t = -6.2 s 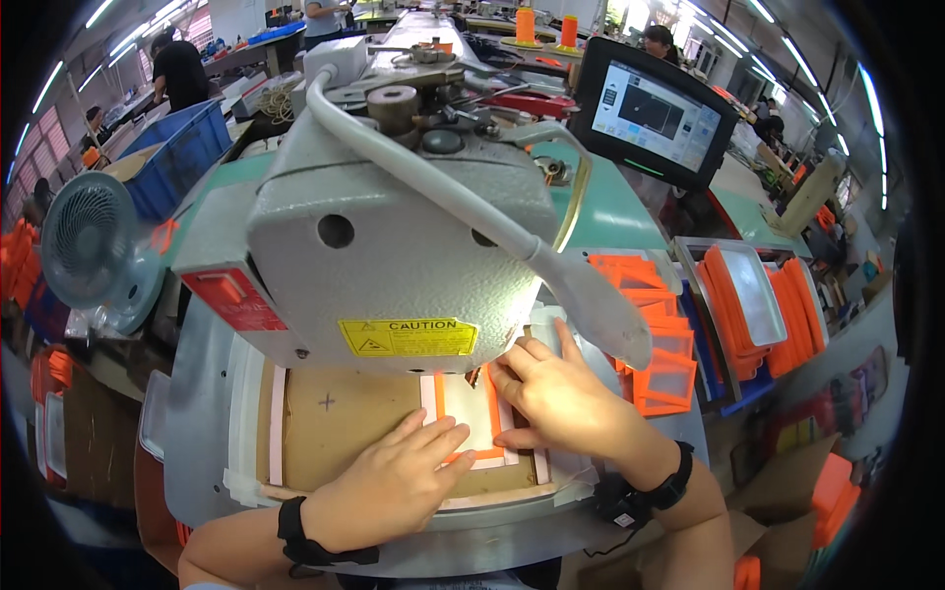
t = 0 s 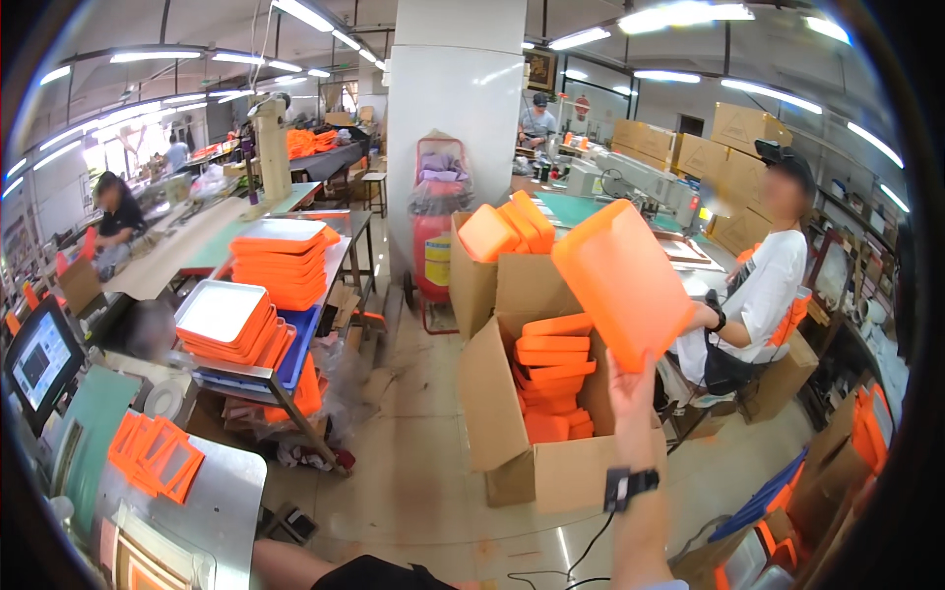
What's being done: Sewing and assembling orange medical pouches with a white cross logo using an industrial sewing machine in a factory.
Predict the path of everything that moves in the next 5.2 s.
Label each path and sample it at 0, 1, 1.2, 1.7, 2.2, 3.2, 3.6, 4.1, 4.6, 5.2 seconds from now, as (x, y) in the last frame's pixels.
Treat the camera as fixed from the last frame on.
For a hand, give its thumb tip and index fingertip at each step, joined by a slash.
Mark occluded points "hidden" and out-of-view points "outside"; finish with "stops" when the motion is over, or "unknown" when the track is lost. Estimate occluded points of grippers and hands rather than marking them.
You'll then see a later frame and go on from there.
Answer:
plain orange pouch shell: (623, 283) (350, 487) (354, 495) (343, 502) (339, 500) (342, 496) (341, 487) (346, 490) (349, 501) (388, 495)
left hand: outside (313, 525)/(305, 492) (317, 534)/(308, 499) (319, 541)/(303, 503) (322, 544)/(297, 501) (332, 552)/(286, 505) (341, 562)/(286, 510) (342, 560)/(293, 506) (332, 549)/(294, 503) (388, 525)/(353, 496)
right hand: (648, 349)/(635, 338) (456, 449)/(444, 434) (420, 451)/(409, 424) (404, 458)/(390, 444) (405, 459)/(392, 447) (412, 453)/(410, 444) (412, 453)/(412, 444) (416, 453)/(415, 451) (419, 453)/(420, 452) (248, 493)/(224, 479)

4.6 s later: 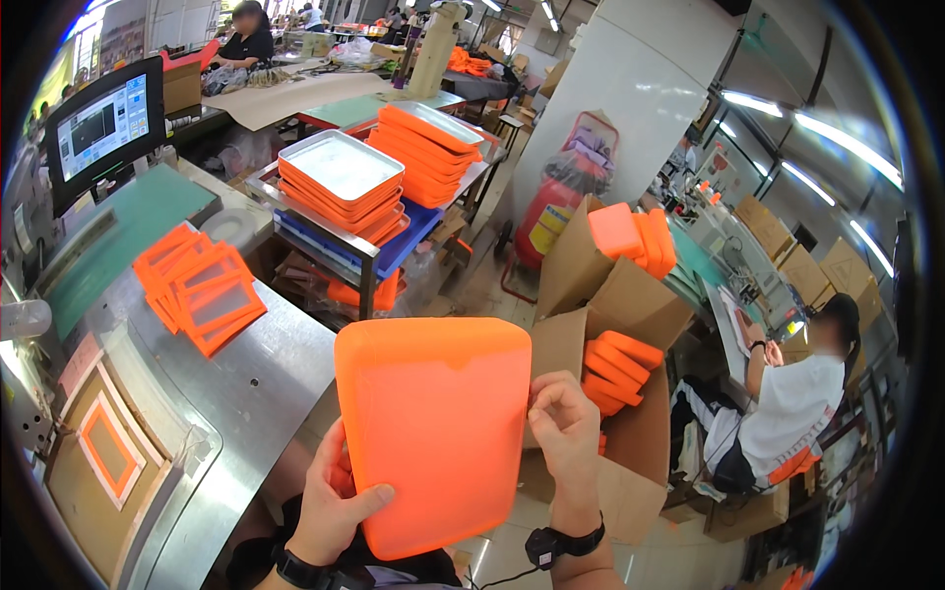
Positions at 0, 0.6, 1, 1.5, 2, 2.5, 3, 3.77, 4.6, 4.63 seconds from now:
plain orange pouch shell: (434, 435) (452, 437) (414, 436) (408, 469) (430, 437) (431, 436) (428, 436) (433, 436) (442, 449) (443, 451)
red-handled thread snips: hidden hidden hidden hidden (576, 435) (516, 424) (514, 427) (522, 422) (564, 418) (564, 418)
left hand: (397, 487)/(358, 411) (437, 469)/(406, 421) (413, 474)/(394, 426) (393, 489)/(371, 437) (385, 465)/(370, 414) (390, 470)/(373, 420) (389, 476)/(370, 424) (389, 472)/(375, 420) (387, 470)/(385, 434) (387, 470)/(386, 435)
right hand: (530, 413)/(535, 412) (385, 409)/(358, 378) unknown

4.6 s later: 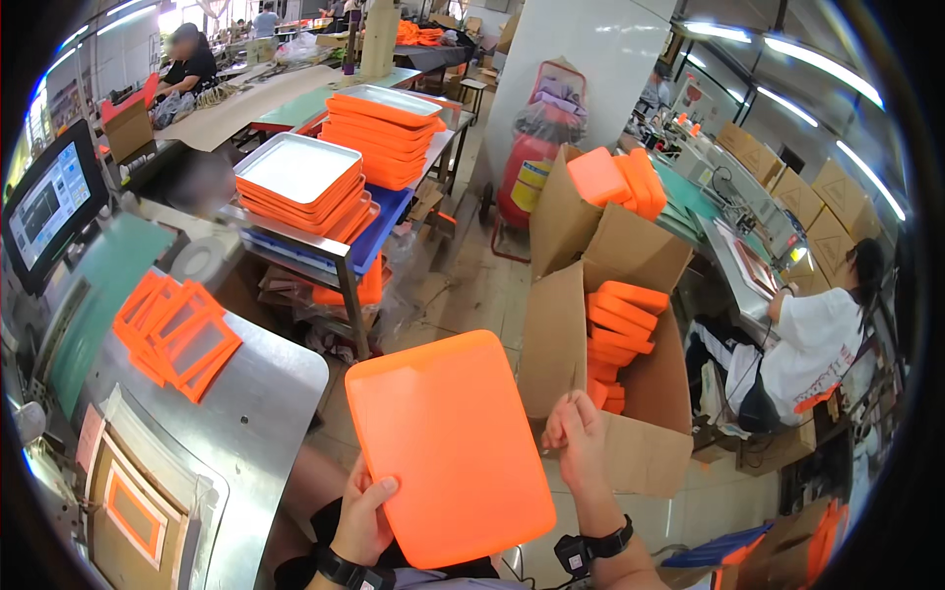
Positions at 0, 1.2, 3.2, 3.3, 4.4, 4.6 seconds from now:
plain orange pouch shell: (450, 448) (459, 453) (639, 376) (640, 378) hidden hidden
red-handled thread snips: (573, 392) (552, 432) (632, 393) (636, 394) (171, 284) hidden
left hand: (396, 480)/(391, 441) (408, 478)/(400, 437) (389, 474)/(396, 458) (387, 474)/(394, 458) (411, 547)/(415, 506) outside/(302, 583)
right hand: (564, 400)/(560, 411) (536, 441)/(522, 447) (653, 375)/(647, 380) (655, 374)/(650, 380) (204, 305)/(181, 273) unknown

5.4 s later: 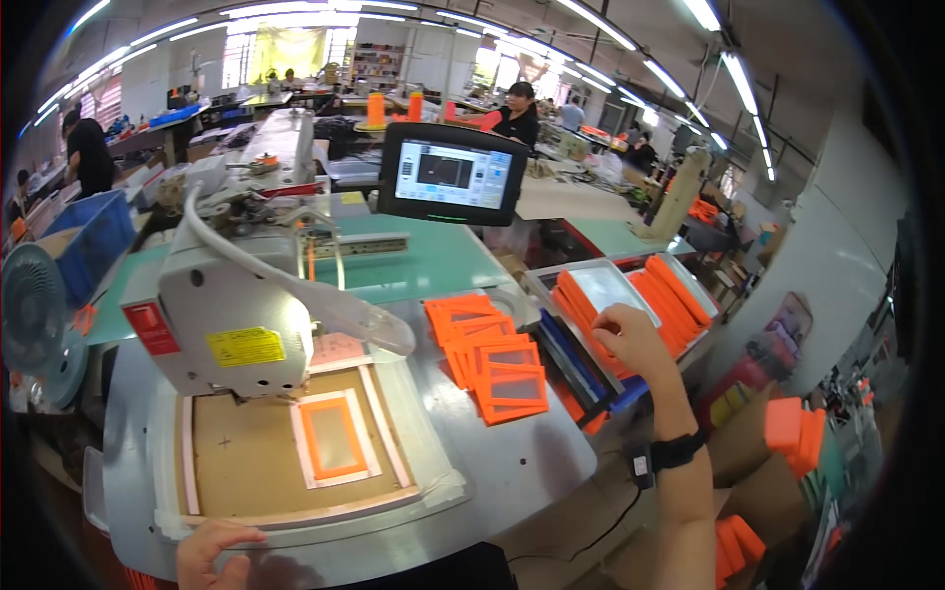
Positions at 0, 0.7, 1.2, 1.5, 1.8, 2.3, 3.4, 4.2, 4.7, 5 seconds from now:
orange silver-lined pouch shell with white cross: (611, 292) (647, 276) (661, 315) (500, 513) (245, 512) (261, 484) (274, 452) (280, 443) (295, 441) (302, 438)
left hand: (244, 555)/(254, 536) (239, 538)/(224, 517) (237, 561)/(217, 530) outside/(137, 539) (166, 549)/(129, 496) (197, 524)/(196, 516) (237, 522)/(229, 515) (280, 481)/(283, 418) (289, 534)/(279, 436) (278, 535)/(269, 437)
right hand: (595, 335)/(597, 326) (668, 305)/(672, 306) (783, 362)/(774, 342) (708, 457)/(689, 439) (421, 497)/(414, 479) (415, 505)/(397, 474) (400, 488)/(393, 481) (406, 492)/(394, 484) (403, 460)/(392, 453) (387, 398)/(365, 390)

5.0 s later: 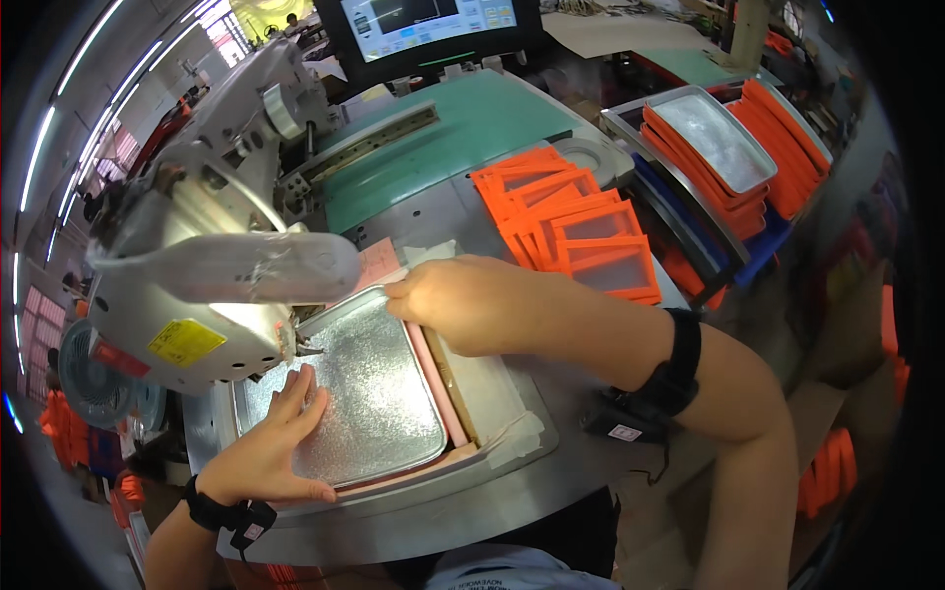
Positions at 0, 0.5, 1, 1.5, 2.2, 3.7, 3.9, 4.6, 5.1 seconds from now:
orange silver-lined pouch shell with white cross: (351, 391) (352, 389) (345, 394) (341, 396) (349, 406) (346, 407) (346, 408) (312, 407) (300, 383)
left hand: (340, 504)/(324, 392) (345, 500)/(334, 392) (358, 489)/(364, 403) (370, 477)/(372, 405) (345, 474)/(347, 396) (381, 481)/(380, 410) (378, 477)/(379, 413) (341, 480)/(341, 414) (327, 447)/(334, 387)
right hand: (449, 315)/(422, 310) (456, 409)/(434, 331) (471, 396)/(439, 314) (480, 393)/(428, 293) (447, 404)/(469, 370) (481, 414)/(424, 299) (482, 414)/(426, 303) (431, 423)/(417, 331) (400, 393)/(381, 328)

